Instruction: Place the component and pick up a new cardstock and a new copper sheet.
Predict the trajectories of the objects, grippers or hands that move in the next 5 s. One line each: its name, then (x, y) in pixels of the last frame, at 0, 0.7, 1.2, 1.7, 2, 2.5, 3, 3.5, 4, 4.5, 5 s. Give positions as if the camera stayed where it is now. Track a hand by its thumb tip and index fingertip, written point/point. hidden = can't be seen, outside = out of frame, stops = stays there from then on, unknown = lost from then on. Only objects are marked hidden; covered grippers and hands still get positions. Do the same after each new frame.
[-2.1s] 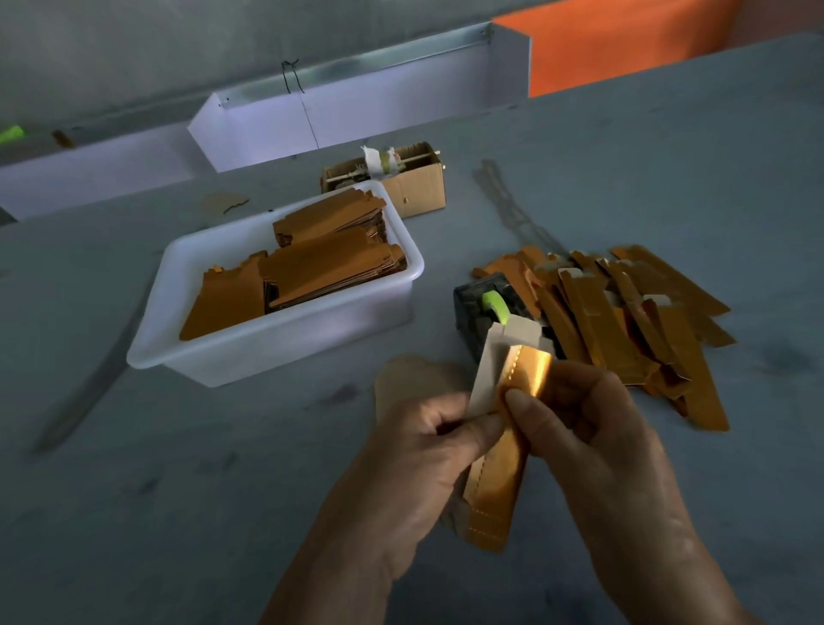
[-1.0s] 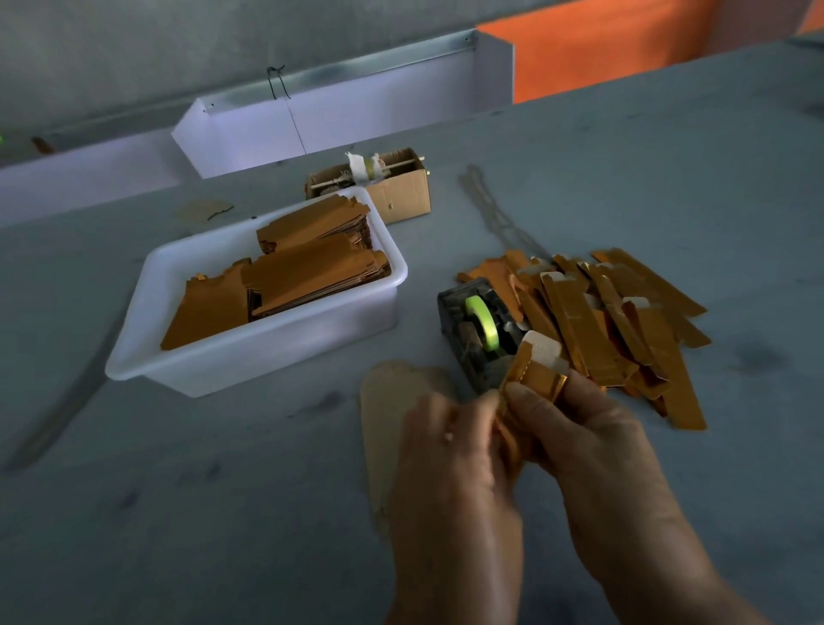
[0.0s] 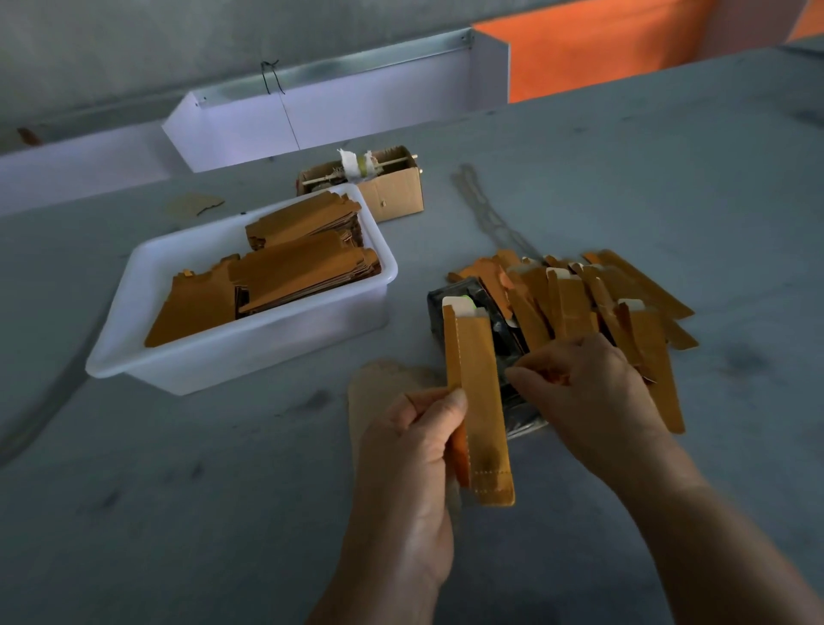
copper foil carton blank: (478, 402) (486, 402) (508, 389) (514, 382) (518, 373) (532, 386) (525, 394) (520, 416) (527, 428) (521, 425) (519, 426)
left hand: (461, 393)/(469, 399) (471, 389)/(490, 405) (495, 371)/(498, 377) (501, 365)/(502, 369) (506, 369)/(509, 382) (521, 374)/(515, 379) (512, 376)/(513, 380) (517, 390)/(522, 401) (528, 402)/(530, 413) (506, 401)/(516, 421) (504, 396)/(511, 414)
right hand: (506, 367)/(511, 368) (517, 380)/(522, 393) (521, 396)/(523, 409) (517, 409)/(527, 397) (533, 408)/(532, 412) (526, 396)/(526, 397) (555, 404)/(545, 402) (517, 403)/(527, 362) (507, 396)/(534, 367) (500, 392)/(528, 360) (514, 411)/(501, 365)

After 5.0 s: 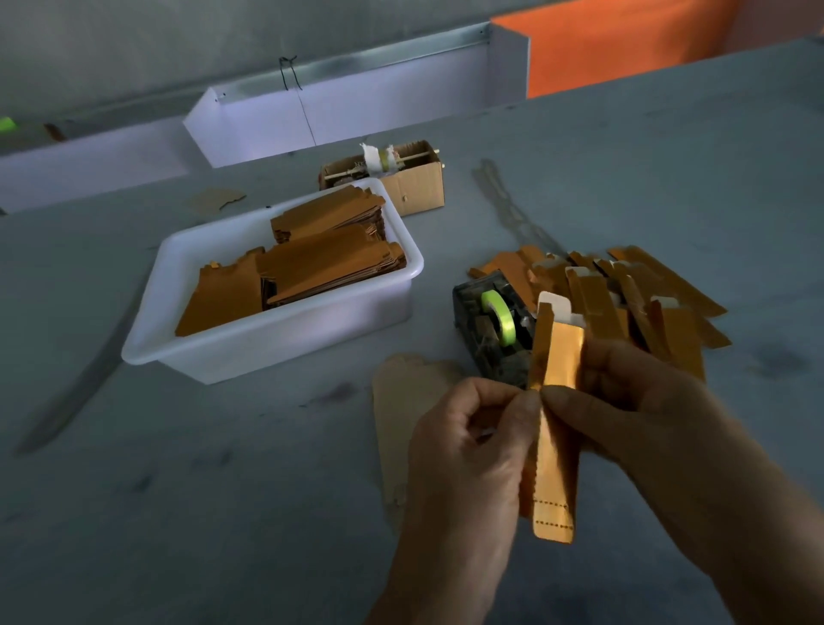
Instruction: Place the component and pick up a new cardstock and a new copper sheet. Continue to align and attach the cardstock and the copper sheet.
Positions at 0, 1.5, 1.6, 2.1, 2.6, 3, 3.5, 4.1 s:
copper foil carton blank: (555, 419) (607, 328) stops
copper foil carton blank: (400, 415) (455, 389) (461, 391) (469, 397) (468, 392) (510, 450) (521, 395) (521, 395)
left hand: (539, 389)/(546, 407) (437, 361)/(437, 374) (460, 372)/(451, 366) (481, 389)/(464, 362) (486, 367)/(498, 406) (510, 417)/(512, 412) (488, 411)/(505, 379) (493, 409)/(496, 392)
right hand: (553, 404)/(535, 358) (511, 395)/(489, 363) (499, 414)/(475, 384) (497, 402)/(497, 385) (482, 419)/(468, 375) (512, 409)/(480, 399) (512, 392)/(487, 380) (512, 366)/(499, 387)

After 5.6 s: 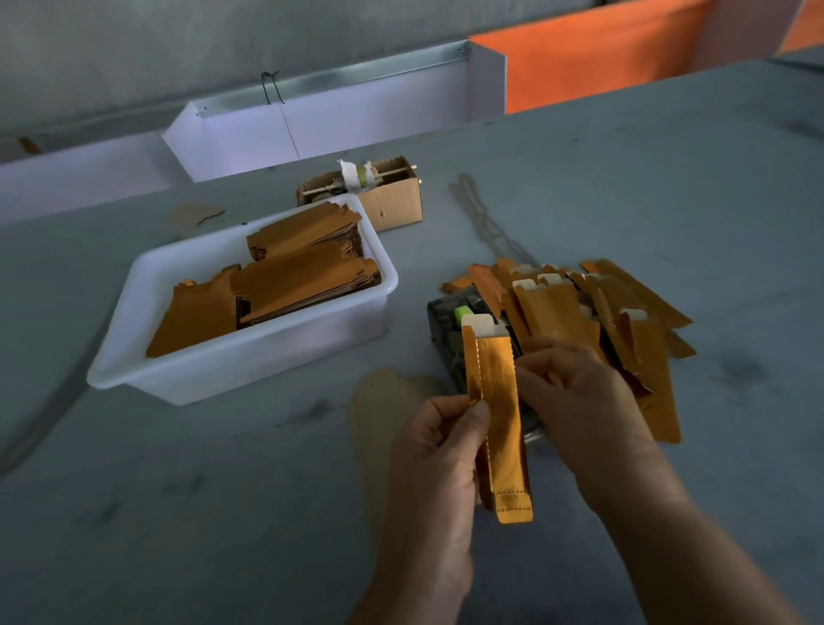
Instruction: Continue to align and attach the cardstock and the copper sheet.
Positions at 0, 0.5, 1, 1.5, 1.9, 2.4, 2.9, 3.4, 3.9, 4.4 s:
copper foil carton blank: (497, 415) (494, 404) (520, 400) (523, 392) (529, 386) (517, 415) (508, 427) (513, 415) (508, 417) (573, 336)
left hand: (480, 402)/(498, 414) (483, 395)/(493, 402) (509, 373)/(515, 384) (511, 376)/(511, 389) (518, 373)/(521, 389) (514, 394)/(517, 397) (508, 425)/(517, 416) (500, 410)/(518, 419) (498, 430)/(497, 430) (401, 424)/(354, 455)
right hand: (501, 367)/(502, 378) (522, 398)/(523, 409) (536, 417)/(537, 409) (526, 413)/(525, 422) (543, 417)/(544, 422) (535, 424)/(523, 424) (504, 417)/(519, 364) (497, 401)/(524, 375) (493, 435)/(508, 422) (593, 304)/(602, 273)

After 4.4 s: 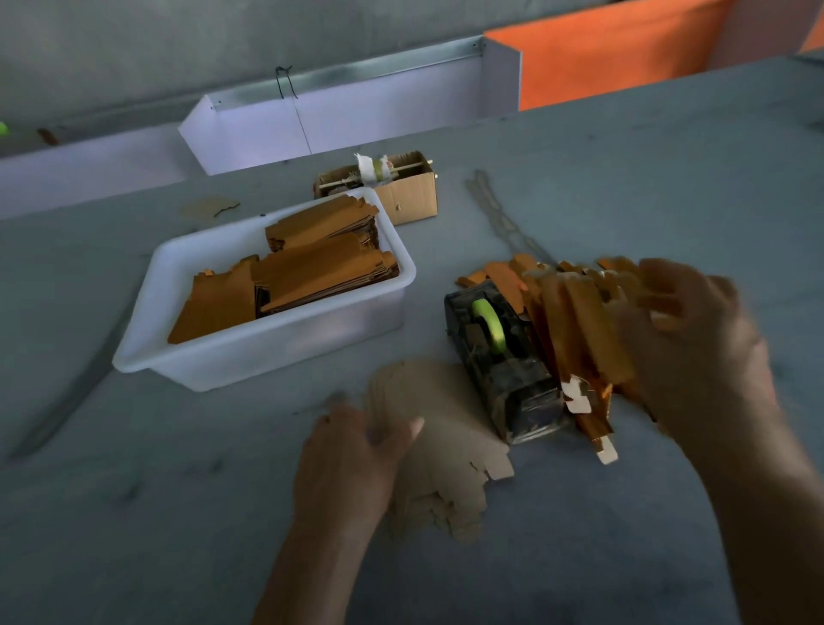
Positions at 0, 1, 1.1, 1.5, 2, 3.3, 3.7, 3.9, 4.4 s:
copper foil carton blank: (431, 432) (426, 433) (420, 428) (427, 400) (441, 401) (494, 451) (505, 394) (518, 395) (480, 420)
left hand: (418, 414)/(371, 444) (383, 417)/(375, 424) (369, 416)/(369, 424) (383, 404)/(389, 416) (471, 409)/(444, 377) (494, 421)/(485, 423) (481, 481)/(482, 416) (526, 535)/(497, 443) (460, 410)/(468, 417)
right hand: (615, 298)/(624, 268) (527, 396)/(513, 382) (523, 399)/(507, 390) (485, 403)/(486, 374) (464, 440)/(447, 432) (502, 417)/(475, 412) (489, 400)/(477, 397) (491, 389)/(475, 402) (555, 349)/(537, 368)

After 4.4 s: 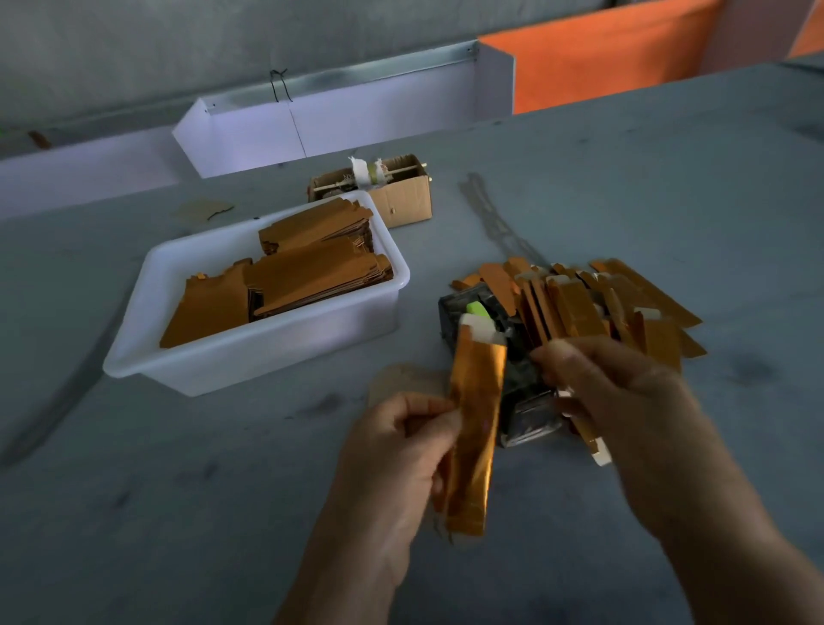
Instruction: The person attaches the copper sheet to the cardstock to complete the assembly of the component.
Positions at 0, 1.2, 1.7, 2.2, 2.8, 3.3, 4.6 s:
copper foil carton blank: (474, 423) (503, 405) (509, 407) (511, 397) (525, 403) (521, 397) (521, 412)
left hand: (454, 413)/(462, 420) (484, 398)/(497, 405) (489, 398)/(500, 406) (492, 387)/(498, 395) (509, 384)/(513, 391) (510, 381)/(511, 382) (506, 411)/(523, 423)
right hand: (548, 351)/(530, 370) (506, 380)/(510, 384) (514, 372)/(516, 383) (524, 395)/(529, 413) (530, 399)/(529, 413) (557, 399)/(551, 406) (505, 414)/(534, 388)

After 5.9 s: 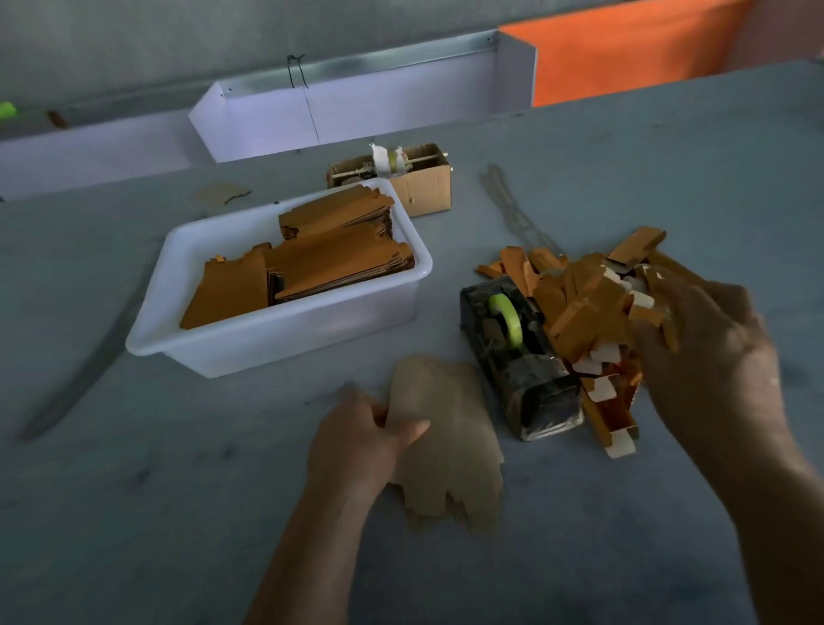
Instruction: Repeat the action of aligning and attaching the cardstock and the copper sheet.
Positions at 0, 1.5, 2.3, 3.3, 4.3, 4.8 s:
copper foil carton blank: (444, 432) (475, 402) (508, 452) (516, 447) (536, 400) (519, 414)
left hand: (426, 416)/(394, 424) (484, 413)/(471, 382) (515, 419)/(520, 410) (497, 441)/(493, 426) (516, 387)/(524, 398) (498, 398)/(507, 407)
right hand: (642, 321)/(654, 282) (482, 418)/(495, 393) (514, 419)/(492, 411) (499, 407)/(494, 402) (535, 368)/(536, 376) (556, 383)/(563, 396)

